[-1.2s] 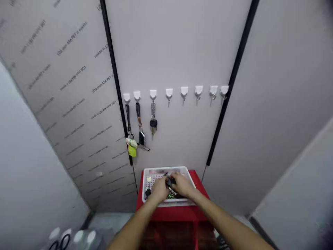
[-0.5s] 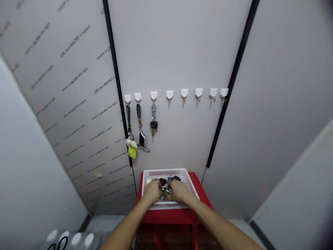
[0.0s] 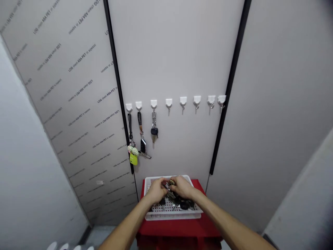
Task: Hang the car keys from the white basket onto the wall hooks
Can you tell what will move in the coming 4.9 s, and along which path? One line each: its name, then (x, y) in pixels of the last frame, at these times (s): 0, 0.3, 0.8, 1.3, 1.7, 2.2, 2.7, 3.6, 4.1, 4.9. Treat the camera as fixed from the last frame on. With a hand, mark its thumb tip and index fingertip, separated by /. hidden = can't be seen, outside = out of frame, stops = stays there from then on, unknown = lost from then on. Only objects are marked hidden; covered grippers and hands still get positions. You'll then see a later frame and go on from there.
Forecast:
keychain with gold wheel charm: (171, 191) (172, 187) (170, 172) (156, 170) (168, 166) (168, 128) stops
pair of black keys: hidden hidden (163, 191) (163, 191) (163, 191) (163, 191) (163, 191) (166, 195) (165, 181) (168, 167)
left hand: (165, 193)/(169, 182) (169, 187)/(171, 183) (168, 179)/(167, 181) (163, 156)/(162, 156) (166, 148)/(165, 147) (163, 125)/(164, 122) (166, 135)/(168, 132) (160, 194)/(164, 194) (164, 184)/(166, 183) (169, 172)/(168, 167)
right hand: (172, 188)/(170, 189) (170, 181)/(167, 183) (168, 165)/(168, 169) (170, 162)/(167, 159) (166, 149)/(164, 155) (171, 111)/(170, 113) (175, 117)/(173, 116) (175, 199)/(172, 196) (171, 181)/(168, 182) (175, 164)/(174, 166)

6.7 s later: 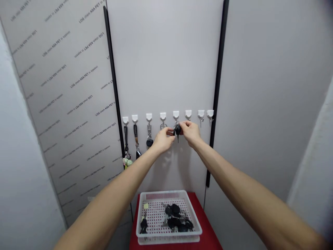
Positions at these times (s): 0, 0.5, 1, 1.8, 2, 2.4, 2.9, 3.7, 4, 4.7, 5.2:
bunch of several black keys: (173, 209) (173, 209) (171, 215) (168, 209) (165, 204) (168, 202) (171, 192) (170, 188) (168, 184) (171, 187) (168, 181)
left hand: (174, 138)/(174, 132) (171, 162)/(172, 156) (170, 226)/(171, 214) (168, 222)/(169, 211) (168, 214)/(170, 208) (166, 199)/(164, 204) (170, 187)/(169, 189) (171, 187)/(169, 183) (170, 183)/(167, 181) (170, 186)/(173, 184) (167, 178)/(167, 178)
right hand: (179, 123)/(178, 126) (181, 134)/(179, 134) (176, 227)/(172, 218) (173, 215)/(171, 211) (169, 207)/(167, 205) (171, 201)/(168, 199) (173, 193)/(168, 193) (171, 186)/(171, 184) (171, 181)/(171, 178) (172, 179)/(174, 178) (174, 177)/(174, 176)

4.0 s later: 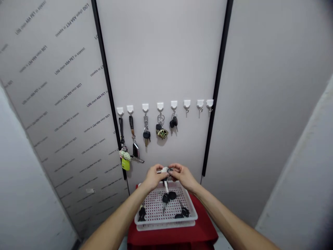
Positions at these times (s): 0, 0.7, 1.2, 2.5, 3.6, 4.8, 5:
bunch of several black keys: (166, 174) (168, 177) (165, 172) (168, 166) (181, 128) (187, 120) (187, 120)
black keys on a ring: (183, 214) (183, 214) (183, 214) (183, 214) (183, 214) (177, 214) (174, 205)
left hand: (167, 174)/(165, 172) (167, 177)/(170, 175) (165, 169)/(164, 169) (172, 156)/(170, 159) (177, 136)/(177, 127) (165, 217)/(166, 205) (165, 216)/(166, 204)
right hand: (168, 172)/(169, 169) (170, 170)/(171, 169) (171, 168)/(171, 167) (173, 158)/(172, 161) (180, 121)/(182, 124) (178, 217)/(177, 213) (171, 208)/(172, 208)

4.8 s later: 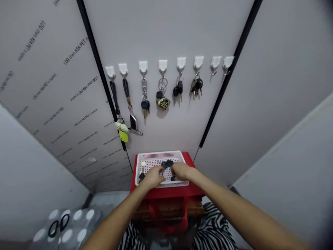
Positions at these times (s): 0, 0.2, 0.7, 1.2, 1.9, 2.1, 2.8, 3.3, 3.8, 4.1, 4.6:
black keys on a ring: (174, 177) (172, 171) (173, 156) (171, 158) (187, 130) (208, 104) (209, 92) stops
black car keys with round fob: (166, 165) (166, 165) (166, 165) (166, 165) (166, 165) (166, 165) (166, 165) (165, 166) (167, 164) (171, 157) (172, 148)
left hand: (164, 180)/(164, 171) (163, 179)/(164, 170) (164, 160)/(165, 158) (169, 151)/(169, 153) (186, 121)/(188, 119) (208, 96)/(210, 85) (201, 119)/(203, 110) (163, 171)/(164, 161) (162, 165)/(165, 162) (166, 161)/(167, 156) (163, 147)/(164, 145)
right hand: (176, 179)/(175, 176) (170, 173)/(170, 173) (170, 153)/(172, 154) (171, 152)/(170, 154) (192, 114)/(191, 118) (215, 78)/(214, 83) (223, 81)/(221, 80) (169, 170)/(164, 163) (171, 161)/(169, 160) (174, 150)/(171, 155) (177, 145)/(177, 148)

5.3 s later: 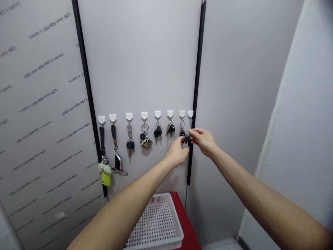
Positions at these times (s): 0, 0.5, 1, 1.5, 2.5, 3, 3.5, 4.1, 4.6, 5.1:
keychain with neon green tag and black strap: (105, 169) (105, 169) (105, 169) (105, 169) (97, 144) (134, 222) (135, 222) (139, 224) (142, 221) (145, 223)
car fob with braided strap: (118, 160) (118, 160) (118, 160) (118, 160) (102, 139) (143, 218) (142, 218) (145, 218) (148, 216) (150, 217)
keys with silver clip: (130, 144) (130, 144) (130, 144) (130, 144) (129, 122) (145, 156) (149, 127) (142, 121) (145, 149) (148, 182)
keychain with gold wheel charm: (146, 142) (146, 142) (146, 142) (146, 142) (146, 142) (146, 142) (145, 132) (139, 115) (140, 140) (142, 170)
black car keys with round fob: (188, 139) (193, 128) stops
left hand: (187, 149)/(186, 138) (197, 138)/(197, 127) (149, 183)/(147, 174) (134, 150)/(119, 126) (102, 121)/(99, 118) (141, 195)/(143, 190) (131, 214)/(133, 204) (137, 217)/(136, 211) (139, 218)/(136, 213) (141, 219)/(138, 212)
right hand: (189, 132)/(189, 132) (194, 122)/(194, 121) (167, 188)/(160, 178) (134, 146)/(146, 118) (130, 117)/(128, 122) (144, 147)/(149, 142) (149, 118)/(148, 119) (145, 108)/(144, 113) unknown

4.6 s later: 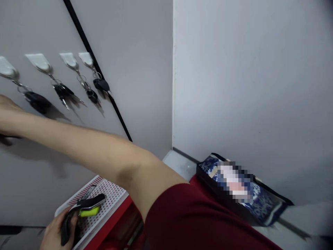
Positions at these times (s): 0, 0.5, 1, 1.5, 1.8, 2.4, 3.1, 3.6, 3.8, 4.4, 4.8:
keychain with neon green tag and black strap: (86, 212) (85, 214) (80, 218) (54, 230) (28, 243) stops
car fob with braided strap: (91, 202) (90, 203) (90, 204) (79, 210) (68, 216) stops
keys with silver clip: outside (27, 193) (89, 189) (91, 193) (90, 190) (90, 190) hidden hidden hidden hidden hidden
keychain with gold wheel charm: outside outside (99, 198) (103, 195) stops
pair of black keys: (37, 102) (37, 102) (37, 102) (37, 102) (37, 102) (24, 91) (8, 69) outside (31, 92) (37, 96) (26, 74)
bunch of several black keys: (65, 92) (65, 92) (65, 92) (65, 92) (65, 92) (35, 66) (89, 189) (87, 196) stops
black keys on a ring: (92, 96) (92, 96) (92, 96) (92, 96) (92, 96) (92, 96) (92, 96) (92, 90) (96, 91) (83, 81) (90, 61)
left hand: (77, 216)/(75, 212) (77, 215)/(75, 211) (73, 221)/(78, 203) (93, 199)/(95, 183) (80, 186)/(84, 176) outside/(1, 82) outside outside outside outside/(2, 52) outside

